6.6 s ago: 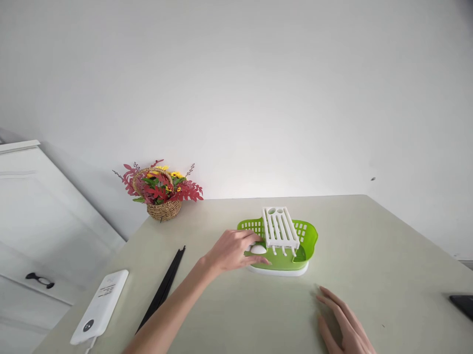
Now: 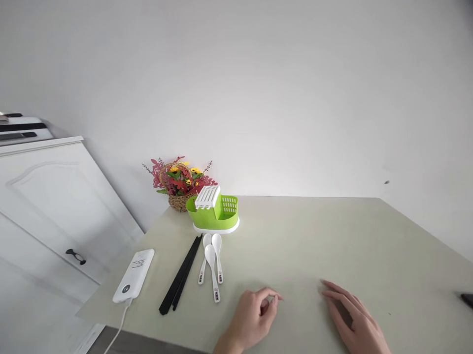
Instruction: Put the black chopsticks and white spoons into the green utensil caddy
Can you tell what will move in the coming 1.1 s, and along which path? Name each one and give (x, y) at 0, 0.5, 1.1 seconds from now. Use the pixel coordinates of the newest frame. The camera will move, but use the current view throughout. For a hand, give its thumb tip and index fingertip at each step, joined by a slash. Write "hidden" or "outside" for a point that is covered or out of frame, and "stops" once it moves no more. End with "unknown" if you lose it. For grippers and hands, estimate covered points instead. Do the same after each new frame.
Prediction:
left hand: (281, 301)/(285, 309) (268, 300)/(273, 310) (266, 299)/(272, 309)

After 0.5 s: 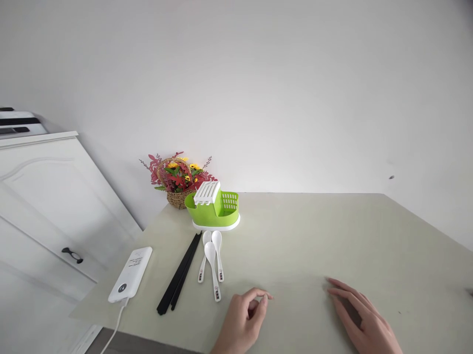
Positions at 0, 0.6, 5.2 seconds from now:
bunch of black chopsticks: (181, 272) (181, 272) (305, 232)
right hand: (336, 304)/(329, 288) (337, 301)/(329, 289) (288, 223)/(287, 245)

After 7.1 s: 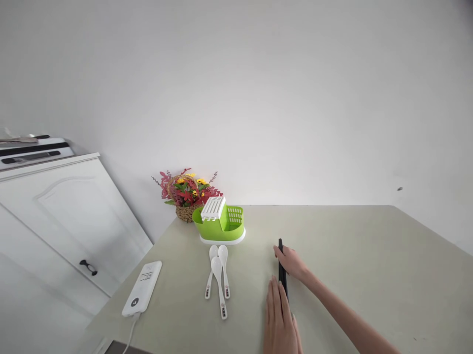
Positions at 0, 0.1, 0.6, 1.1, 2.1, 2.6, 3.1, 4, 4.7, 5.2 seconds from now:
bunch of black chopsticks: (282, 274) (281, 276) (286, 285) (286, 290) stops
bunch of white spoons: (218, 275) (218, 275) (218, 275) (218, 275) (220, 264) (220, 265) (278, 276) (331, 289) (332, 292) (334, 295)
left hand: (284, 320)/(282, 286) (282, 321)/(283, 288) (297, 318)/(288, 289) (259, 308)/(254, 280) (219, 274)/(212, 268) (218, 277)/(217, 271) (274, 293)/(275, 277) (319, 312)/(327, 290) (326, 311)/(330, 291) (332, 313)/(331, 292)
right hand: (268, 254)/(271, 253) (269, 256)/(272, 251) (284, 255)/(284, 245) (314, 267)/(310, 259) (341, 291)/(335, 284) (340, 290)/(334, 284) (339, 289)/(331, 285) (336, 280)/(330, 263) (337, 280)/(332, 265) (341, 279)/(334, 266)

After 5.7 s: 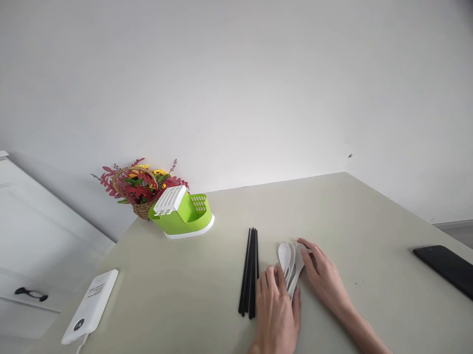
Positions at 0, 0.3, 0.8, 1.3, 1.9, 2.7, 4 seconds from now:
green utensil caddy: (183, 214) (183, 214) (182, 214) (205, 207) (257, 203) (267, 211) (267, 211)
bunch of black chopsticks: (250, 271) (250, 271) (250, 271) (250, 271) (250, 271) (250, 271) (251, 284)
left hand: (292, 290)/(285, 269) (296, 292)/(280, 262) (175, 192)/(168, 183) (204, 186)/(205, 179) (272, 181)/(264, 175) (239, 264)/(241, 267) (234, 321)/(233, 318)
right hand: (303, 251)/(297, 242) (309, 250)/(303, 243) (311, 249)/(306, 243) (309, 249)/(304, 243) (308, 248)/(305, 242) (310, 251)/(306, 245) (296, 232)/(286, 218)

